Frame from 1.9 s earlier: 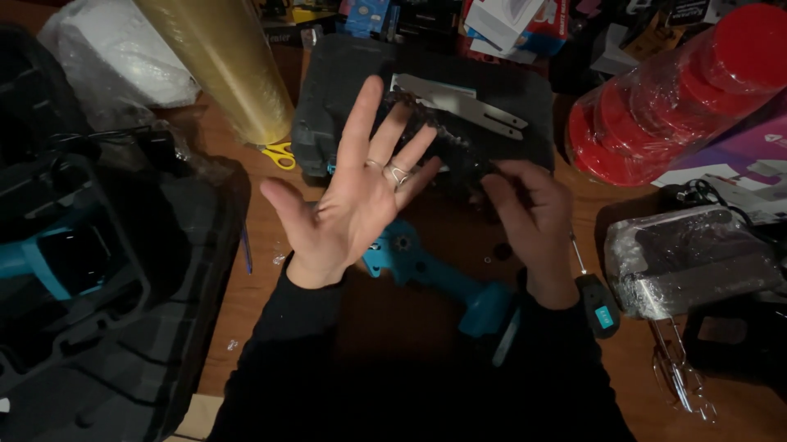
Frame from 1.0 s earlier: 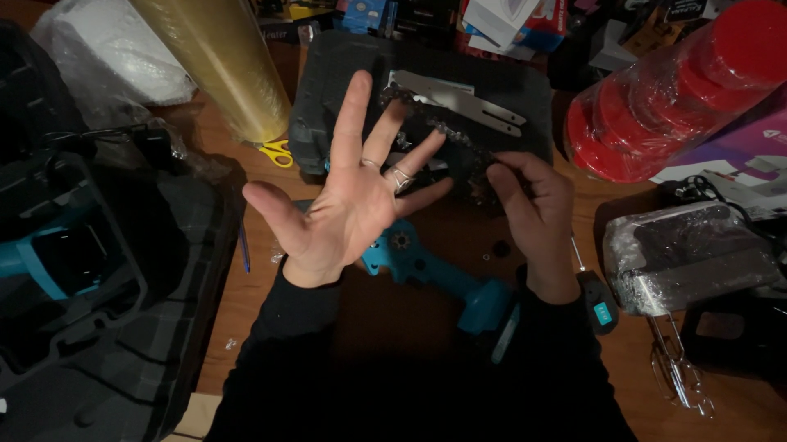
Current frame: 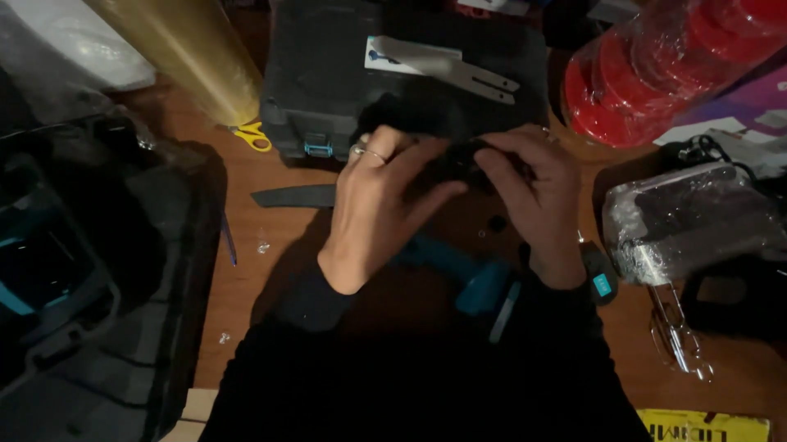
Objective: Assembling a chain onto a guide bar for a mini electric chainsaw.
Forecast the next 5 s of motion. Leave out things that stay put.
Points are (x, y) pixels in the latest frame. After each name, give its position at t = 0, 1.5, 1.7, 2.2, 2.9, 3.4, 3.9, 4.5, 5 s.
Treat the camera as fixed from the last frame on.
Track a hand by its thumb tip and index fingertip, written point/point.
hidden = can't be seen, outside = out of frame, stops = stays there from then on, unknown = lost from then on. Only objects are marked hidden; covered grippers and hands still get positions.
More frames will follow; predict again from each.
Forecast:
dark metal chainsaw chain loop: (462, 165) (458, 179) (454, 152) (458, 148) (454, 172) (469, 167) (466, 162) (465, 168) (472, 147)
left hand: (457, 188)/(443, 139) (430, 175)/(437, 155) (417, 159)/(422, 141) (421, 166)/(426, 137) (421, 183)/(439, 146) (440, 200)/(446, 163) (446, 193)/(447, 145) (454, 187)/(449, 152) (449, 144)/(449, 131)
right hand: (482, 154)/(483, 140) (477, 162)/(468, 150) (447, 186)/(460, 132) (461, 175)/(478, 136) (468, 196)/(464, 157) (490, 176)/(511, 132) (490, 168)/(515, 123) (485, 180)/(507, 130) (502, 161)/(531, 110)

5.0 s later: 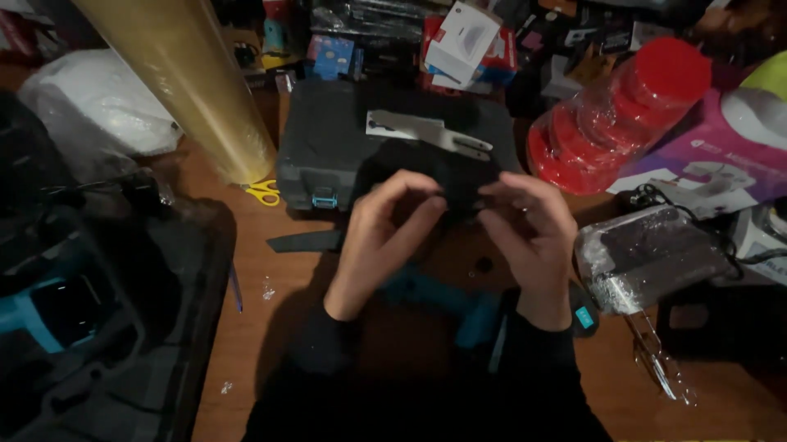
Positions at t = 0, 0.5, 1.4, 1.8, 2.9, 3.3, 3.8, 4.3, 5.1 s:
dark metal chainsaw chain loop: (459, 205) (479, 200) (471, 203) (460, 199) (449, 214) (458, 204) (456, 193) (439, 187) (474, 200)
left hand: (439, 203)/(439, 192) (454, 194)/(456, 179) (456, 203)/(459, 187) (448, 194)/(441, 176) (446, 194)/(440, 184) (414, 182)/(411, 168) (411, 173)/(407, 160) (385, 160)/(383, 149) (400, 188)/(399, 175)
right hand: (484, 216)/(505, 175) (508, 200)/(521, 173) (488, 203)/(502, 187) (474, 214)/(485, 180) (461, 231)/(460, 216) (509, 194)/(507, 190) (511, 189)/(511, 184) (475, 217)/(485, 192) (524, 181)/(536, 169)

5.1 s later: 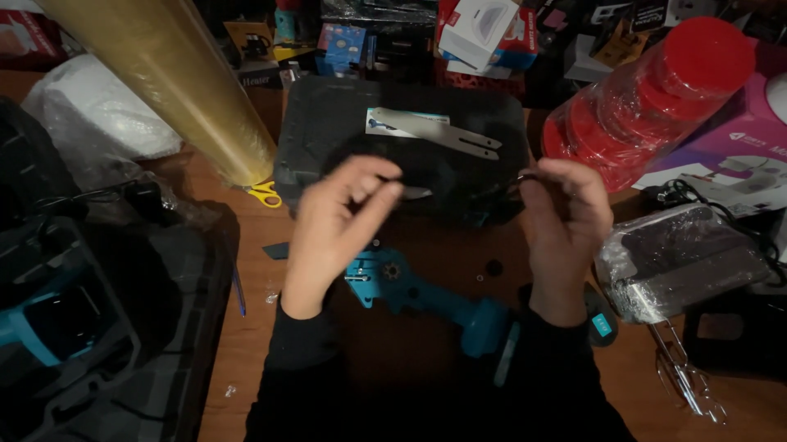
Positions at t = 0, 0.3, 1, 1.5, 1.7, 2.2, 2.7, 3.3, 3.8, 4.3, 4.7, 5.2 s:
dark metal chainsaw chain loop: (473, 203) (474, 204) (459, 206) (461, 205) (468, 202) (457, 202) (444, 221) (450, 231) (453, 231) (434, 226) (434, 233) (448, 226)
left hand: (394, 191)/(393, 176) (442, 216)/(442, 182) (444, 200)/(444, 183) (429, 198)/(435, 178) (434, 208)/(443, 186) (419, 208)/(436, 192) (417, 201)/(430, 184) (428, 216)/(442, 198) (434, 229)/(440, 202) (405, 230)/(405, 195) (417, 215)/(428, 194) (439, 212)/(424, 198)
right hand: (530, 181)/(542, 167) (511, 194)/(526, 177) (464, 216)/(480, 187) (482, 195)/(492, 186) (492, 189)/(498, 179) (477, 195)/(488, 188) (452, 219)/(463, 209) (449, 241)/(461, 234) (459, 239)/(474, 230) (460, 237)/(466, 224) (451, 250)/(450, 236) (457, 249)/(454, 233)

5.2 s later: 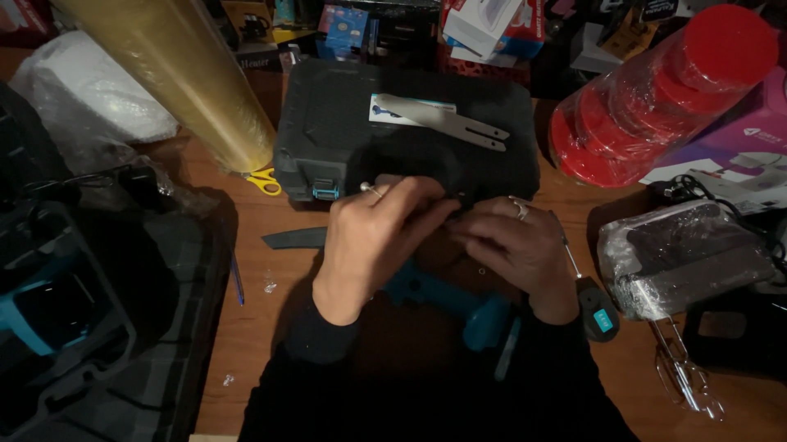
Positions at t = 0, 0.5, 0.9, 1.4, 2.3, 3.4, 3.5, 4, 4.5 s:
dark metal chainsaw chain loop: (455, 217) (472, 209) (460, 215) (462, 210) (480, 246) (498, 263) (498, 262) (503, 262) (499, 254)
left hand: (448, 203)/(433, 189) (459, 233)/(472, 177) (453, 218)/(465, 177) (440, 209)/(446, 187) (461, 239)/(466, 217) (469, 269)/(489, 256) (468, 267)/(489, 255) (474, 270)/(488, 252) (475, 265)/(490, 251)
right hand: (463, 242)/(461, 225) (478, 225)/(485, 212) (470, 234)/(476, 211) (493, 217)/(501, 199) (479, 251)/(471, 223) (497, 274)/(513, 237) (492, 269)/(513, 236) (496, 246)/(521, 238) (500, 244)/(528, 243)

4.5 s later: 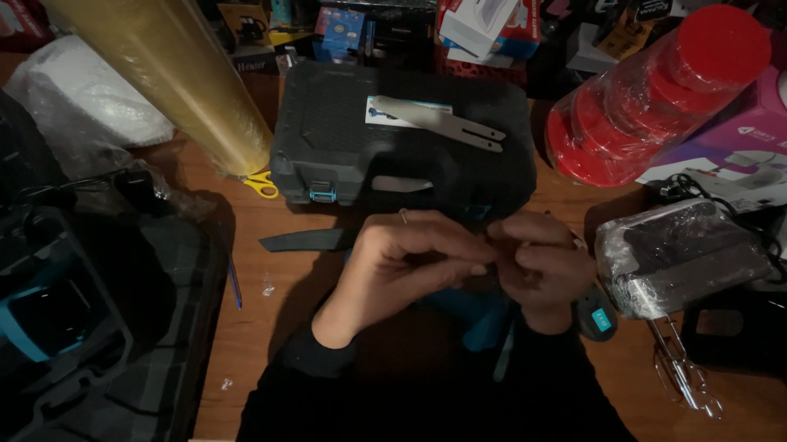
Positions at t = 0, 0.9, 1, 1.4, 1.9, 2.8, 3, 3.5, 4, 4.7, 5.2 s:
dark metal chainsaw chain loop: (494, 255) (490, 261) (490, 262) (482, 264) (473, 272) (472, 258) (469, 256) (430, 230) (410, 222) (439, 232) (477, 244)
left hand: (471, 267)/(485, 254) (467, 271)/(480, 260) (467, 271)/(479, 259) (463, 267)/(471, 251) (452, 287)/(462, 269) (434, 245)/(435, 232) (436, 244)/(437, 231) (401, 193)/(401, 180) (392, 186)/(390, 175) (414, 192)/(417, 180) (431, 190)/(436, 176)
right hand: (496, 245)/(524, 244) (468, 238)/(486, 221) (473, 234)/(485, 220) (474, 234)/(481, 223) (464, 252)/(473, 240) (502, 254)/(523, 248) (498, 255)/(521, 245) (456, 257)/(483, 260) (437, 272)/(454, 231) (455, 272)/(444, 258) (499, 267)/(498, 251)

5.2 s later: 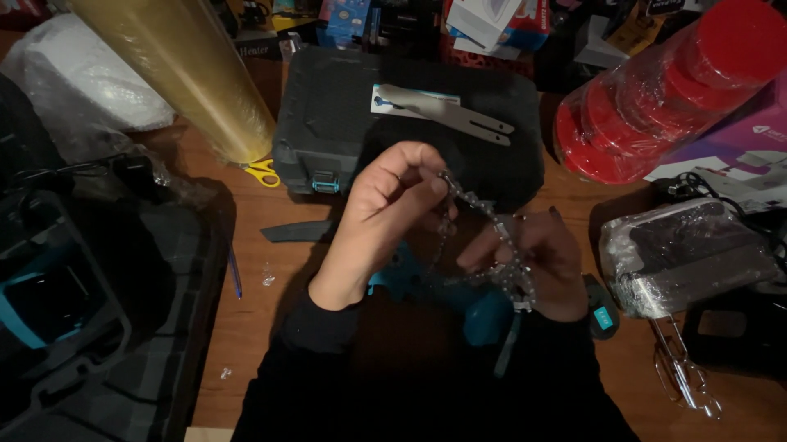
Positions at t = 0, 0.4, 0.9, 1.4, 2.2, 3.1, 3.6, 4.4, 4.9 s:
dark metal chainsaw chain loop: (484, 238) (487, 244) (500, 245) (481, 255) (485, 251) (487, 264) (493, 268) (483, 251) (458, 254)
left hand: (439, 182)/(444, 168) (441, 189)/(458, 183) (427, 206)/(454, 197) (452, 231)/(449, 230) (456, 232)/(451, 213) (472, 253)/(469, 244) (472, 258)/(471, 250) (441, 232)/(438, 224) (423, 223)/(427, 215)
right hand: (506, 263)/(506, 246) (531, 273)/(509, 250) (505, 262)/(513, 228) (488, 266)/(484, 241) (496, 265)/(494, 241) (480, 279)/(463, 254) (501, 270)/(476, 253) (520, 261)/(517, 251) (493, 269)/(479, 250)

